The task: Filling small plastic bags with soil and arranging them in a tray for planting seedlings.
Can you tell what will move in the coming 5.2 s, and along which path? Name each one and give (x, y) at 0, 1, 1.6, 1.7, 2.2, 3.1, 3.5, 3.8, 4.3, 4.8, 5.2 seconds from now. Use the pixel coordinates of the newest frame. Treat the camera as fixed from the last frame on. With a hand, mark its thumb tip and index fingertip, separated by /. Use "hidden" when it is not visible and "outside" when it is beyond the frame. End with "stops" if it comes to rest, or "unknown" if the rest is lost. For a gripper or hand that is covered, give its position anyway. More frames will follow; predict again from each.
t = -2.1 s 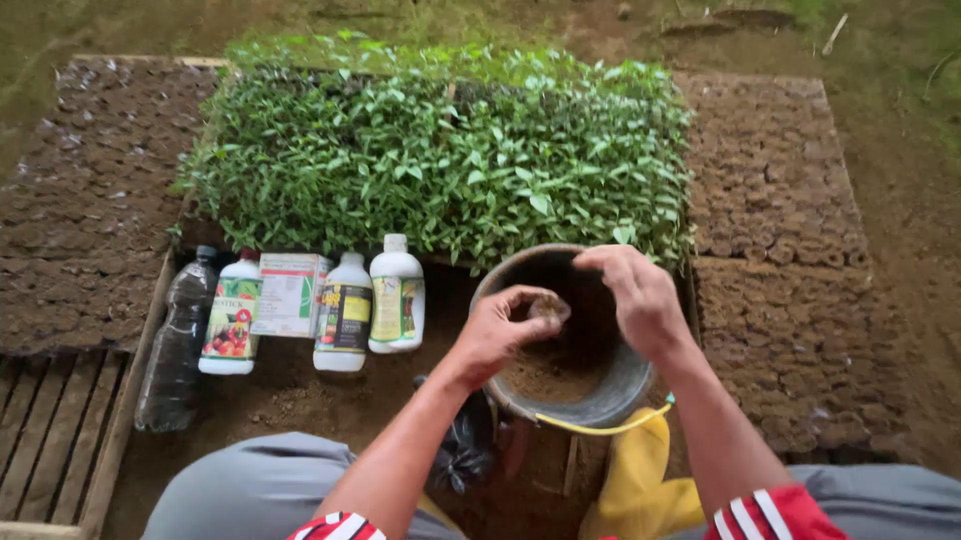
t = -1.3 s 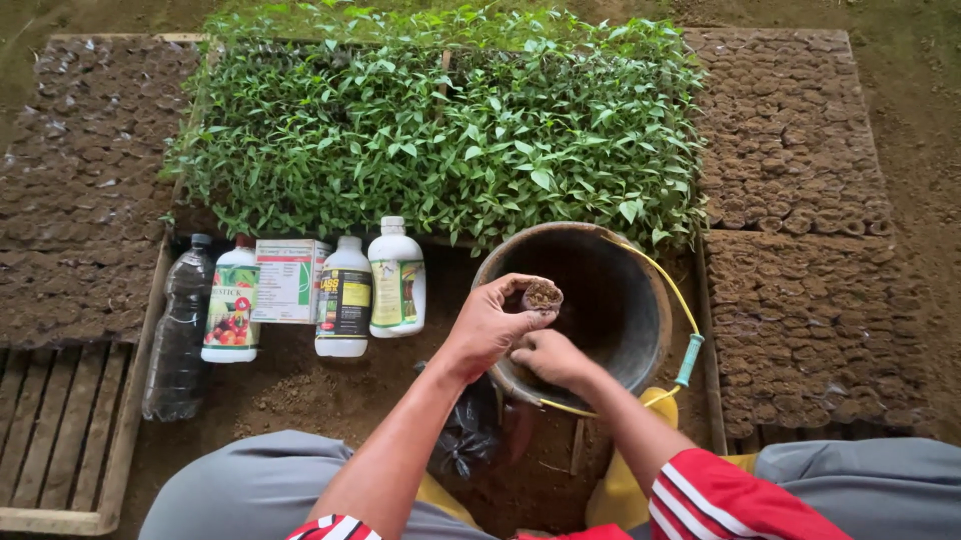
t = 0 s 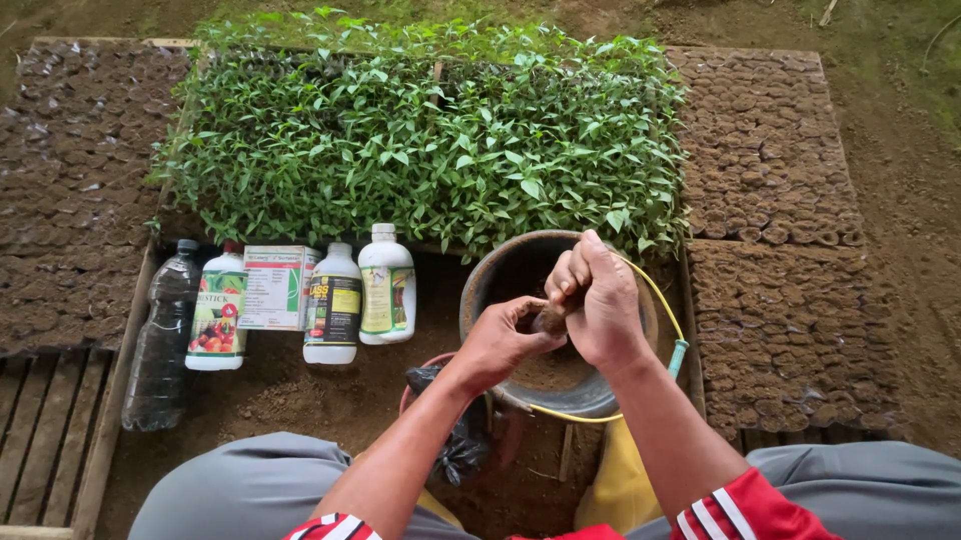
small clear plastic seedling bag: (548, 321) (524, 291) (530, 298) (528, 296) (530, 297) (892, 239) (931, 504) (869, 477) (871, 445) (863, 438) (857, 435)
left hand: (561, 341)/(562, 315) (542, 308)/(541, 278) (550, 319)/(544, 271) (546, 319)/(536, 262) (545, 330)/(526, 244) (514, 326)/(503, 276) (516, 329)/(507, 289) (508, 332)/(501, 296) (482, 343)/(474, 308) (509, 352)/(498, 313) (497, 357)/(493, 315)
right hand: (589, 228)/(587, 278) (575, 268)/(513, 281) (582, 268)/(543, 254) (556, 315)/(541, 269) (535, 325)/(526, 282) (858, 254)/(866, 222) (912, 495)/(928, 498) (862, 469)/(877, 479) (869, 440)/(872, 450) (852, 433)/(871, 446) (845, 435)/(865, 445)

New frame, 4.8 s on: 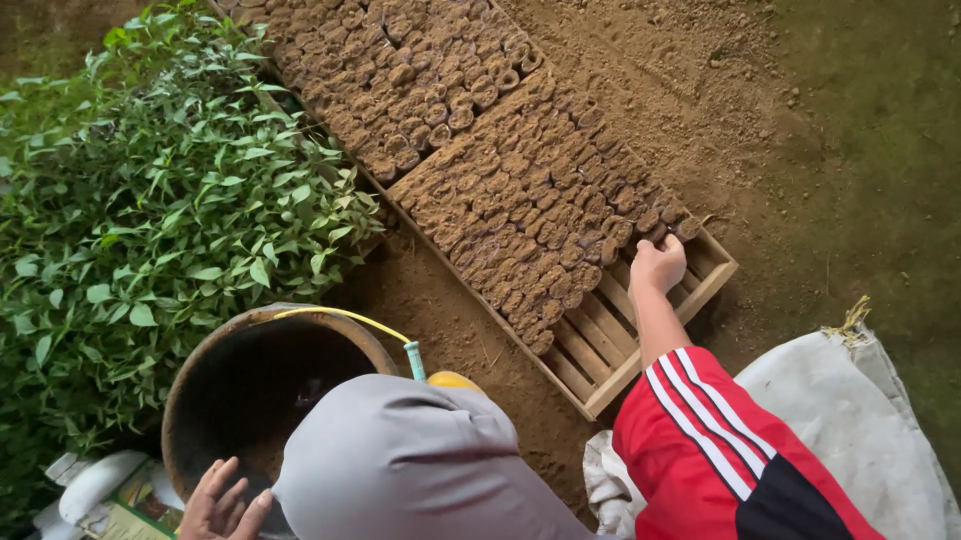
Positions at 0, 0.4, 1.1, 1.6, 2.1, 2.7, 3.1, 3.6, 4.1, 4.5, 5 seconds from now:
small clear plastic seedling bag: (308, 395) (308, 395) (308, 395) (308, 395) (308, 395) (298, 387) (194, 462) (196, 468) (182, 482) stops
left hand: (270, 495)/(234, 461) (276, 494)/(245, 452) (280, 484)/(263, 442) (258, 473)/(240, 442) outside/(170, 504) outside/(134, 526) (205, 484)/(217, 459) (202, 489)/(211, 477) (161, 503)/(178, 478) (150, 501)/(167, 480) (146, 493)/(167, 477)
right hand: (646, 244)/(669, 238) (645, 246)/(666, 238) (655, 248)/(655, 234) (655, 239)/(653, 239) (328, 210)/(325, 179) (299, 391)/(302, 379) (185, 463)/(196, 452) (194, 475)/(192, 454) (191, 471)/(200, 466) stops

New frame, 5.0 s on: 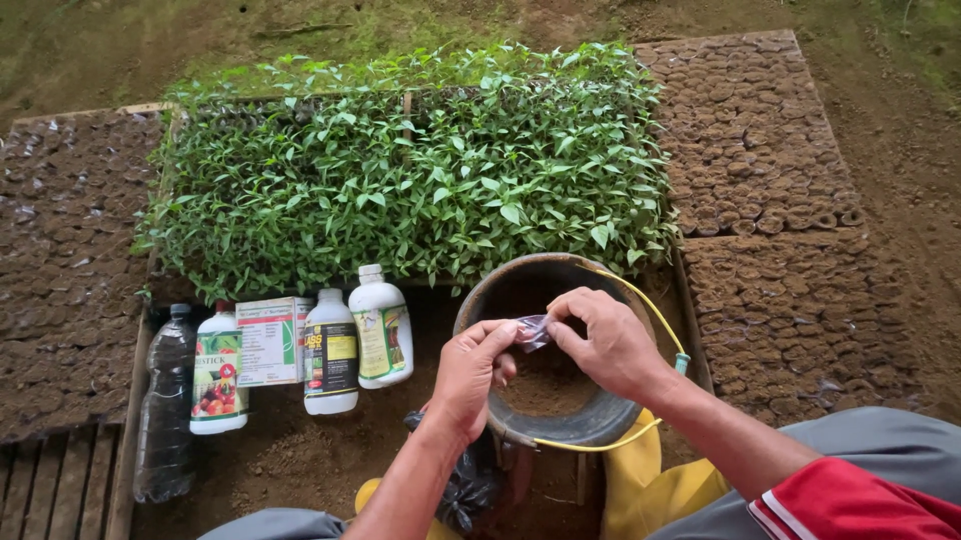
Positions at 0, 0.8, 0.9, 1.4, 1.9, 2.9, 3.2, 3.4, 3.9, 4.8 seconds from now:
small clear plastic seedling bag: (533, 332) (540, 317) (544, 317) (550, 323) (552, 327) (494, 311) (489, 313) (497, 313) (513, 341) (498, 343)
left hand: (515, 325)/(522, 325) (515, 320)/(533, 312) (517, 322)/(534, 311) (522, 333)/(537, 314) (526, 332)/(542, 315) (503, 341)/(495, 307) (493, 349)/(491, 313) (504, 355)/(503, 317) (504, 380)/(516, 350) (503, 378)/(512, 354)
right hand: (552, 328)/(555, 328) (555, 318)/(554, 323) (565, 304)/(556, 306) (565, 302)/(555, 303) (564, 304)/(554, 302) (540, 330)/(560, 306) (500, 349)/(517, 333) (498, 376)/(512, 373) (569, 298)/(558, 318) (544, 305)/(529, 307)

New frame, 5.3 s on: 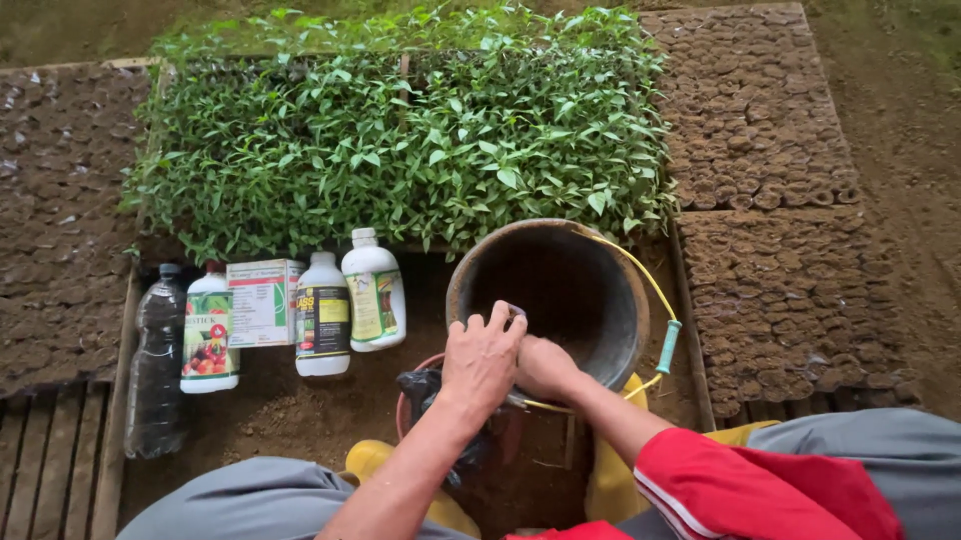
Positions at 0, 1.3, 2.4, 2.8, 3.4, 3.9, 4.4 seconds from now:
small clear plastic seedling bag: (514, 314) (506, 315) (503, 305) (516, 299) (528, 279) (544, 267) (527, 275)
left hand: (507, 344)/(519, 320) (500, 346)/(513, 326) (499, 336)/(511, 322) (509, 315)/(526, 284) (543, 305)/(535, 258) (566, 290)/(560, 269) (547, 298)/(543, 265)
right hand: (497, 361)/(515, 357) (535, 338)/(536, 315) (530, 316)/(501, 284) (514, 308)/(510, 305) (532, 289)/(526, 278) (583, 285)/(553, 252) (568, 294)/(556, 281)

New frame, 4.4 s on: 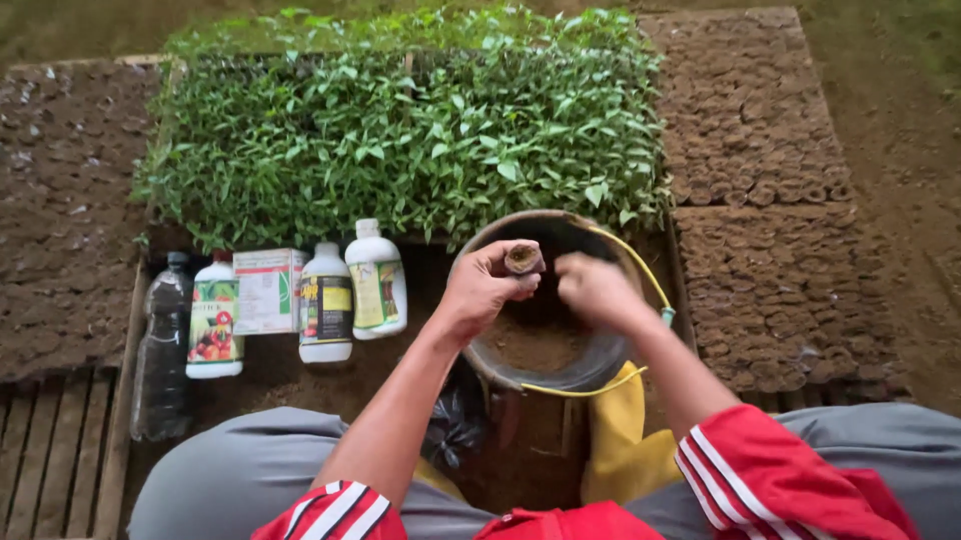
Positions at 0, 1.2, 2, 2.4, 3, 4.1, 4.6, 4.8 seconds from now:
small clear plastic seedling bag: (522, 260) (534, 289) (518, 269) (519, 274) (515, 276) (605, 201) outside (924, 403)
left hand: (542, 282)/(539, 250) (552, 306)/(549, 278) (530, 292)/(534, 270) (534, 291)/(536, 257) (531, 298)/(527, 249) (511, 299)/(492, 248) (512, 291)/(492, 252) (516, 300)/(499, 263)
right hand: (563, 282)/(552, 270) (592, 185)/(579, 223) (544, 233)/(504, 250) (552, 228)/(510, 218) (553, 251)/(536, 218) (594, 218)/(598, 210) outside (917, 397)/(936, 403)

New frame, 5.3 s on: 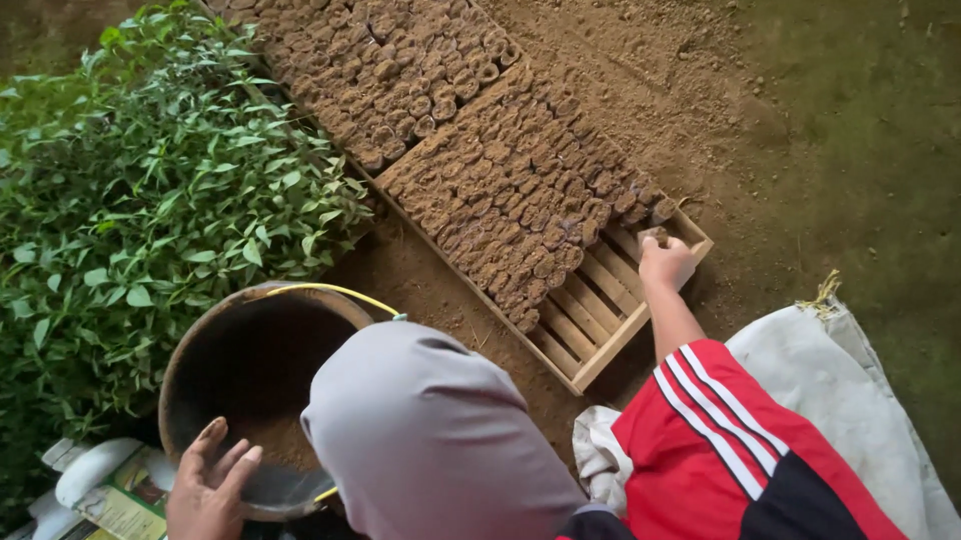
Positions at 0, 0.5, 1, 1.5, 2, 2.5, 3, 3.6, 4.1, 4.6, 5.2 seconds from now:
small clear plastic seedling bag: (653, 239) (648, 224) (641, 222) hidden hidden hidden hidden hidden hidden hidden hidden
small clear plastic seedling bag: hidden hidden hidden hidden hidden hidden hidden outside (186, 517) (196, 461) (165, 469)
left hand: (254, 448)/(220, 424) (268, 444)/(237, 425) (271, 446)/(239, 421) (237, 475)/(249, 425) outside outside outside/(261, 539) outside outside/(203, 538) (170, 484)/(192, 461) (168, 473)/(192, 462)
right hand: (649, 238)/(659, 245) (641, 229)/(660, 230) (642, 251)/(657, 228) (592, 247)/(614, 199) (195, 287)/(148, 250) (304, 390)/(287, 363) (328, 402)/(311, 375) (332, 424)/(308, 396) (212, 494)/(207, 483) (194, 456)/(215, 453) (145, 467)/(160, 475)

